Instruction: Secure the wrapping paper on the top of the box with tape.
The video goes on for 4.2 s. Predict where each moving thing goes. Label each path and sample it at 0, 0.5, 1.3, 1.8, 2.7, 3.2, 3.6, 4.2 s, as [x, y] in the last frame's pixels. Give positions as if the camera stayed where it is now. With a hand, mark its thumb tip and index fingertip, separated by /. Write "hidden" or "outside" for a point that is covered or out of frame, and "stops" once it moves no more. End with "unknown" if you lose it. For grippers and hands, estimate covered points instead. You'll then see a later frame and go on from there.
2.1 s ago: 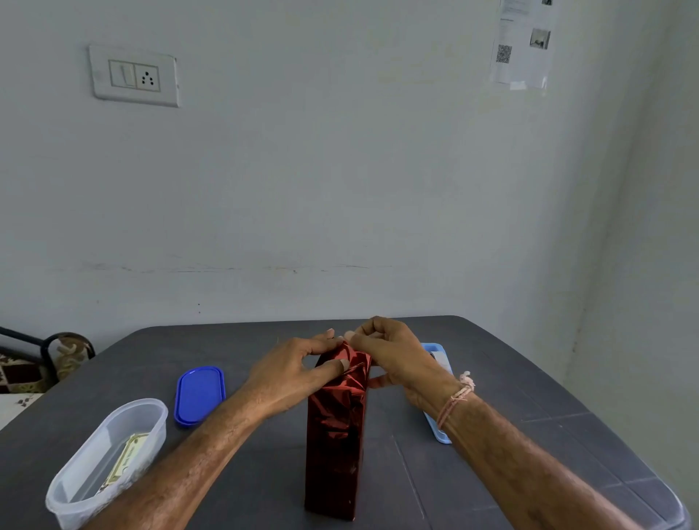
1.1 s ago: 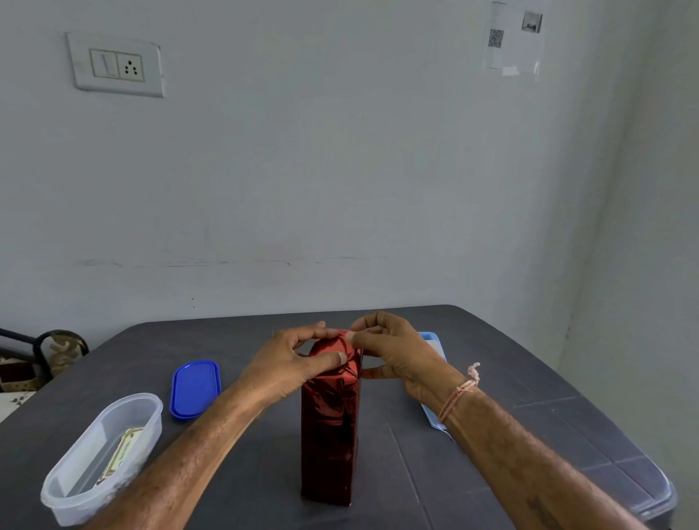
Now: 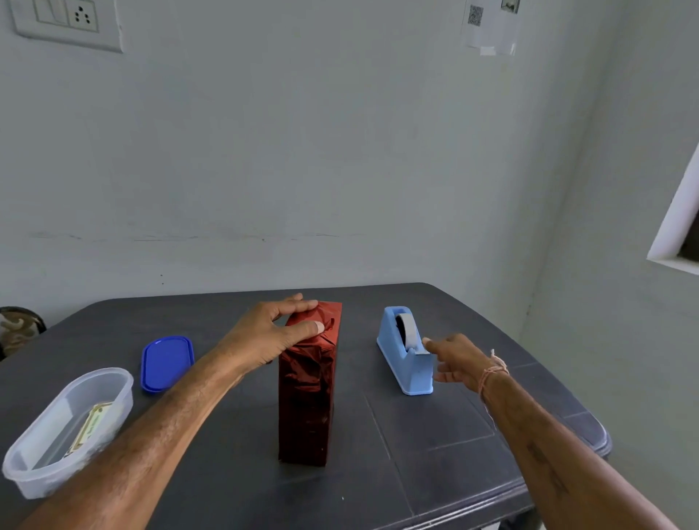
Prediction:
piece of clear tape: hidden hidden hidden hidden [424, 379] [365, 311] [312, 293] [319, 291]
right hand: [423, 341]/[432, 351] [419, 344]/[423, 346] [424, 364]/[424, 372] [423, 368]/[419, 375] [421, 390]/[422, 399] [362, 298]/[378, 317] [303, 277]/[322, 295] [315, 273]/[324, 298]

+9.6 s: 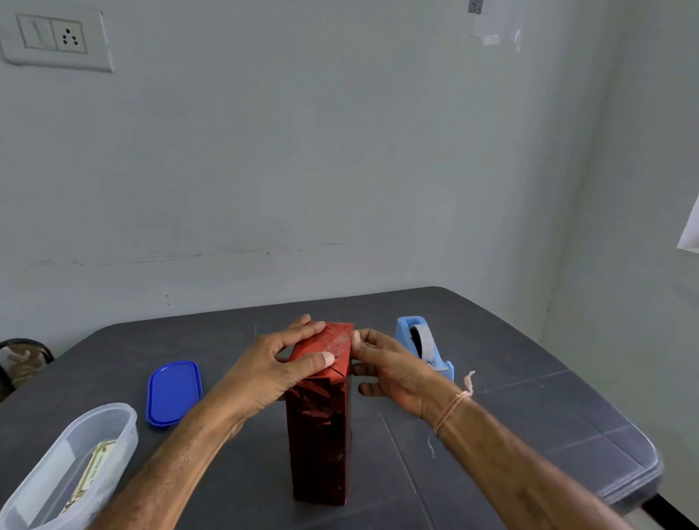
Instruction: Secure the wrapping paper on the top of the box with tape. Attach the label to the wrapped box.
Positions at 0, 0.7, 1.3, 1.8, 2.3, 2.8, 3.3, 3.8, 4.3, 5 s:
red foil-wrapped box: [320, 415] [320, 417] [319, 417] [319, 419] [338, 389] [336, 427] [336, 433] [337, 422] stops
clear plastic container: [69, 471] [69, 471] [69, 471] [69, 471] [69, 471] [69, 471] [69, 471] [69, 471] [69, 471] [72, 503]
left hand: [331, 353]/[329, 315] [332, 354]/[329, 314] [334, 356]/[328, 316] [324, 326]/[331, 316] [323, 339]/[316, 310] [318, 422]/[296, 385] [314, 438]/[299, 395] [283, 424]/[268, 388] [39, 495]/[45, 493] [52, 492]/[50, 497]
right hand: [344, 336]/[345, 345] [331, 327]/[341, 330] [332, 331]/[342, 327] [300, 420]/[346, 339] [335, 381]/[369, 331] [347, 399]/[339, 385] [357, 414]/[348, 389] [338, 385]/[358, 350] [116, 431]/[111, 419] [100, 454]/[97, 438]

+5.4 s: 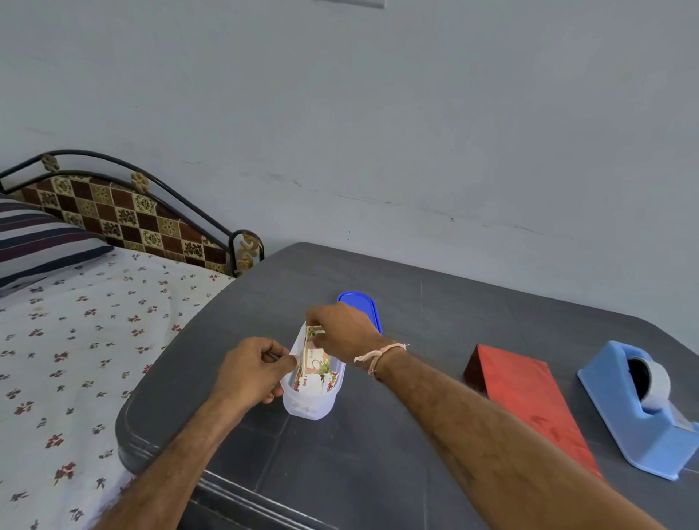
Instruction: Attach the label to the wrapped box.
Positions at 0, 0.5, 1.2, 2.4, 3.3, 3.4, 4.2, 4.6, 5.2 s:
floral gift label: [317, 352] [364, 332] [507, 417] [489, 423] [483, 440] [480, 440] [484, 437] [483, 440] [479, 444]
left hand: [292, 357]/[289, 360] [331, 321]/[327, 319] [473, 400]/[477, 400] [449, 403]/[452, 404] [447, 413]/[456, 425] [447, 411]/[453, 423] [446, 407]/[460, 414] [454, 413]/[462, 420] [453, 416]/[459, 424]
right hand: [315, 338]/[314, 326] [379, 323]/[378, 326] [485, 397]/[482, 397] [466, 400]/[462, 404] [464, 404]/[459, 416] [462, 403]/[457, 415] [467, 401]/[459, 410] [465, 404]/[459, 412] [463, 407]/[457, 415]

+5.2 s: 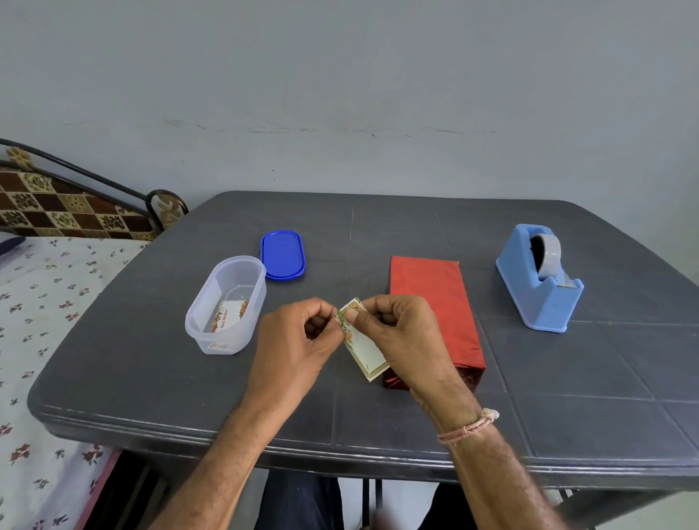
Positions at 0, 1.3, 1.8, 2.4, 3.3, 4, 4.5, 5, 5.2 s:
floral gift label: [364, 339] [365, 338] [346, 339] [385, 279] [394, 287] [434, 238] [430, 265] [428, 270] [426, 271]
left hand: [341, 320]/[345, 326] [342, 316]/[341, 321] [339, 311]/[341, 320] [304, 316]/[311, 320] [400, 248]/[401, 237] [398, 243]/[399, 242] [409, 261]/[404, 263] [406, 263]/[403, 272] [404, 263]/[401, 267]
right hand: [350, 310]/[346, 319] [349, 309]/[347, 298] [344, 313]/[334, 295] [412, 254]/[410, 258] [401, 245]/[401, 223] [454, 258]/[452, 260] [458, 270]/[464, 264] [455, 275]/[451, 271] [455, 276]/[448, 272]

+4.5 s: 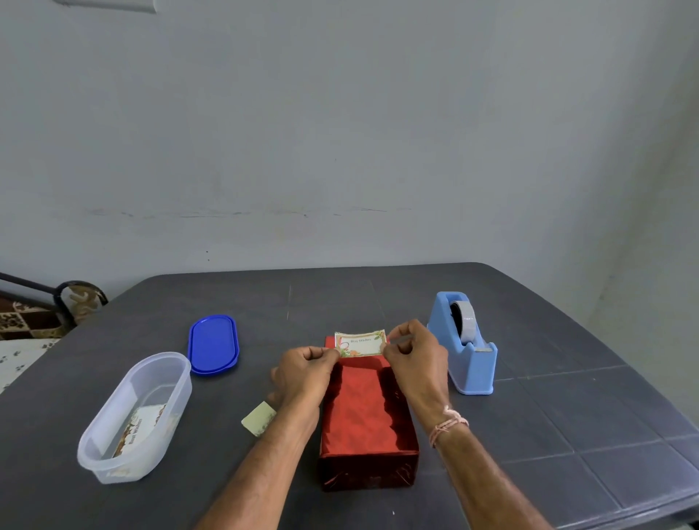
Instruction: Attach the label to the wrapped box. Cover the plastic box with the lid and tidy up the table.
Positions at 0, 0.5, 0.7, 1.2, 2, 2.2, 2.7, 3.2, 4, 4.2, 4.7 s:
clear plastic container: [135, 417] [135, 417] [135, 417] [135, 417] [135, 417] [135, 417] [135, 417] [125, 417] [194, 397] [186, 403] [190, 416]
blue plastic lid: [213, 344] [213, 344] [213, 344] [213, 344] [213, 344] [213, 344] [213, 344] [211, 336] [218, 350] [210, 374] [209, 398]
left hand: [339, 343]/[336, 344] [337, 345]/[336, 353] [335, 345]/[334, 348] [339, 353]/[333, 345] [343, 353]/[337, 341] [337, 355]/[322, 338] [134, 374]/[112, 386] [116, 395]/[106, 417] [161, 368]/[199, 361] [163, 363]/[189, 363] [184, 368]/[208, 367]
right hand: [388, 346]/[391, 340] [386, 350]/[382, 347] [386, 351]/[379, 347] [386, 355]/[381, 351] [378, 350]/[380, 338] [375, 343]/[384, 329] [214, 343]/[249, 328] [190, 353]/[230, 336] [220, 358]/[202, 357] [204, 382]/[204, 351] [190, 400]/[207, 357]

